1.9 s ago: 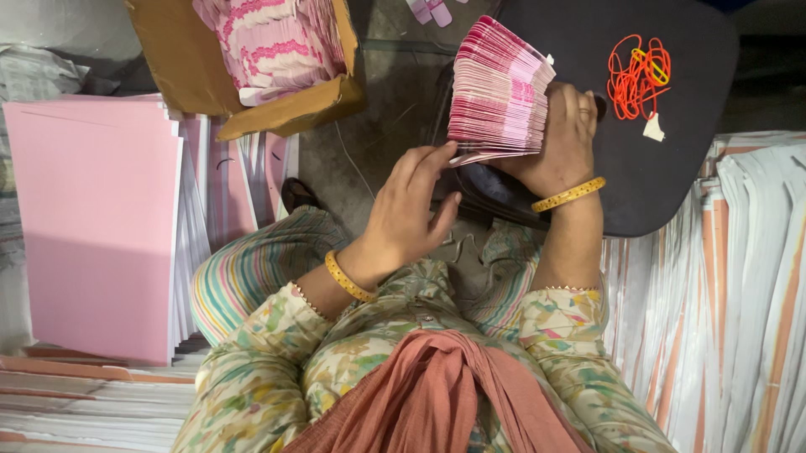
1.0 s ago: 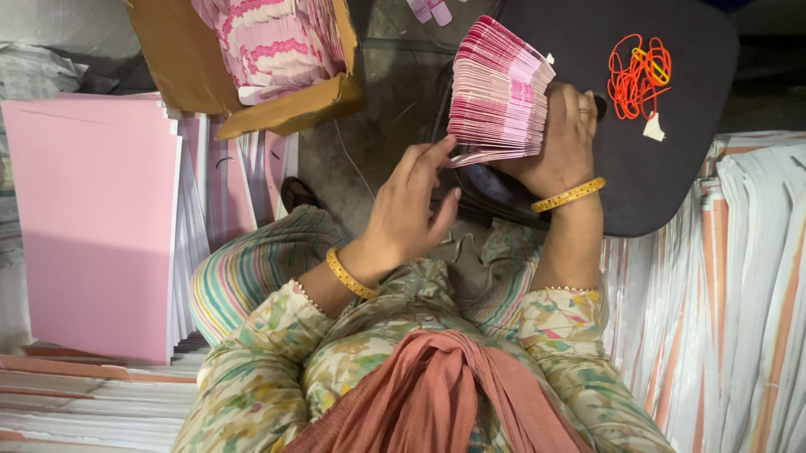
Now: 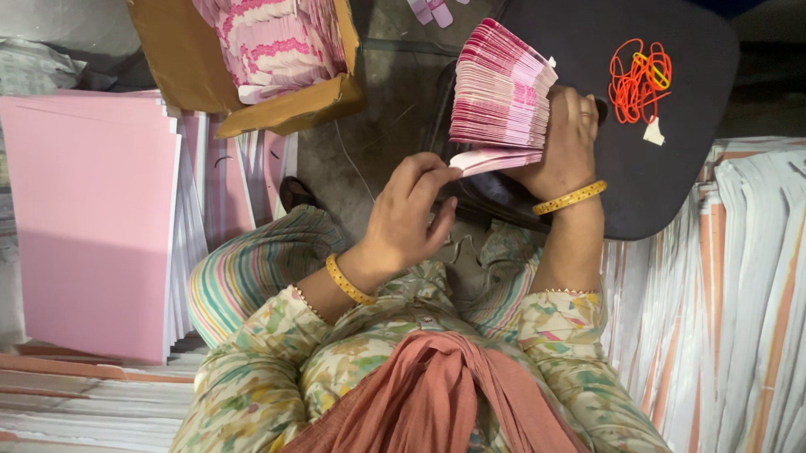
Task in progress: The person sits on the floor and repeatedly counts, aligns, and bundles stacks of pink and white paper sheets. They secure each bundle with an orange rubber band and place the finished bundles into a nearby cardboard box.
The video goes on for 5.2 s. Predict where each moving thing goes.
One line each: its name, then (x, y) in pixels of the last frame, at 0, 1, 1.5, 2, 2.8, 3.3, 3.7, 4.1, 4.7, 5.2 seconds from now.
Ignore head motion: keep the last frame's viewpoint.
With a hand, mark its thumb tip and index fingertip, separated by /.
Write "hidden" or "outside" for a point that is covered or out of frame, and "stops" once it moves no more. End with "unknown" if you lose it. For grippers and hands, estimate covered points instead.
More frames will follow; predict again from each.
left hand: (450, 201)/(453, 167) (456, 196)/(455, 145) (456, 197)/(446, 133) (457, 199)/(452, 138) (460, 197)/(446, 129) (460, 197)/(452, 133) (458, 195)/(452, 135) (456, 200)/(455, 145) (460, 195)/(453, 130) (458, 196)/(453, 133)

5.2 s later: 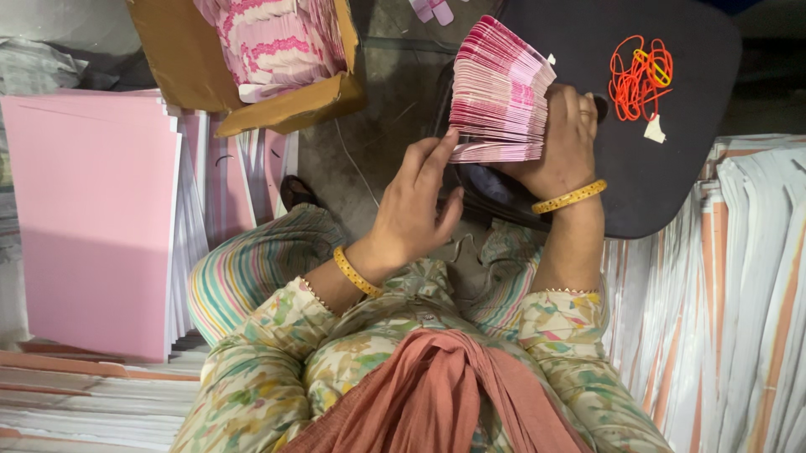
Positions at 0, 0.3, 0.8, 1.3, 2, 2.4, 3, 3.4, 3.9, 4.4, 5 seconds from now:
left hand: (456, 194)/(450, 130) (456, 193)/(452, 140) (455, 192)/(450, 127) (451, 192)/(449, 145) (455, 190)/(449, 130) (454, 181)/(444, 111) (453, 184)/(447, 134) (456, 178)/(445, 109) (457, 175)/(447, 114) (450, 172)/(449, 132) (453, 174)/(450, 110)

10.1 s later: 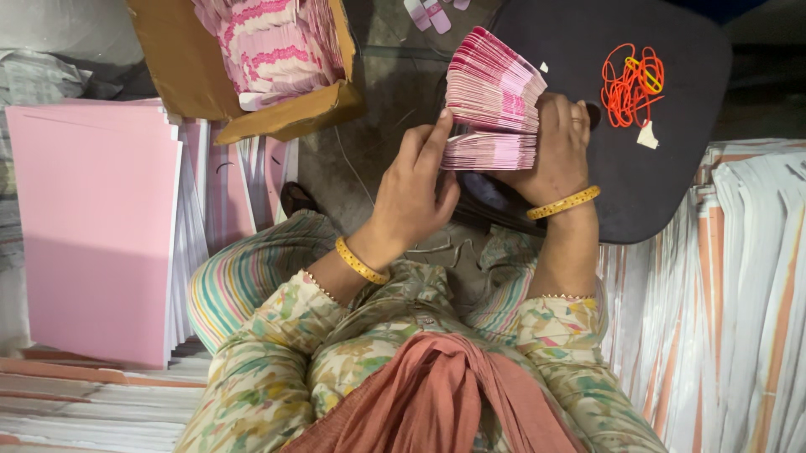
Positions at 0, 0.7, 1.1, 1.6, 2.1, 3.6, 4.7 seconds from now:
left hand: (449, 178)/(445, 108) (446, 179)/(445, 115) (448, 180)/(446, 122) (447, 182)/(446, 140) (447, 180)/(444, 111) (451, 175)/(445, 114) (448, 175)/(450, 139)

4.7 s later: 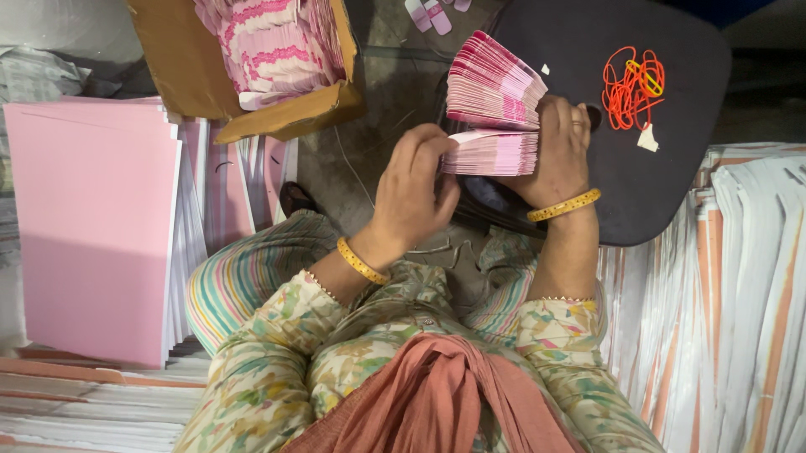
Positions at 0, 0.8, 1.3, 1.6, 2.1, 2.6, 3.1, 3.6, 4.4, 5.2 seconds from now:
left hand: (448, 176)/(451, 141) (455, 175)/(452, 122) (454, 181)/(445, 104) (453, 180)/(446, 110) (455, 177)/(443, 104) (449, 178)/(447, 123) (453, 176)/(445, 104) (455, 173)/(448, 103) (459, 177)/(449, 102) (456, 172)/(447, 109)

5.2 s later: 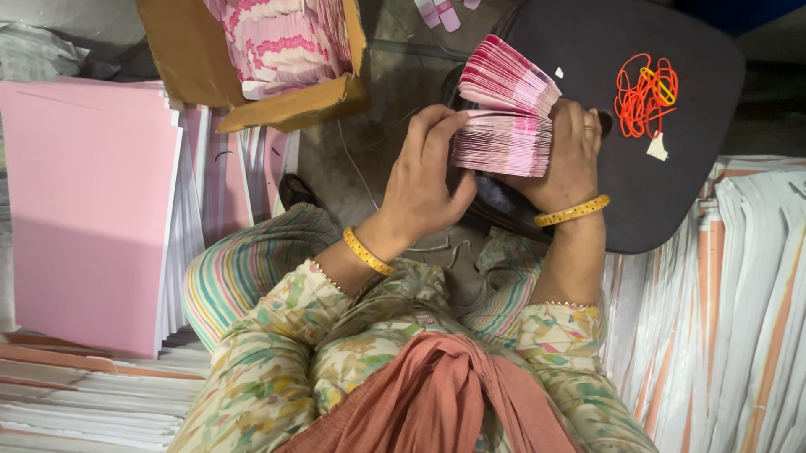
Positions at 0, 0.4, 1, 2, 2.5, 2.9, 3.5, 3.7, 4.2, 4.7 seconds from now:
stack of pink and white paper slips: (506, 109) (507, 110) (507, 110) (507, 108) (506, 109) (506, 110) (504, 115) (510, 115) (517, 97) (533, 115)
left hand: (464, 172)/(460, 108) (470, 171)/(459, 85) (470, 171)/(459, 83) (474, 166)/(452, 77) (471, 167)/(450, 73) (473, 169)/(458, 82) (488, 163)/(492, 93) (489, 167)/(506, 104) (509, 167)/(514, 100) (524, 171)/(528, 106)
right hand: (486, 165)/(548, 99) (486, 164)/(546, 101) (487, 165)/(545, 102) (487, 167)/(548, 100) (489, 165)/(549, 102) (488, 165)/(544, 104) (484, 168)/(543, 101) (495, 175)/(546, 81) (541, 123)/(548, 87) (542, 98)/(540, 86)

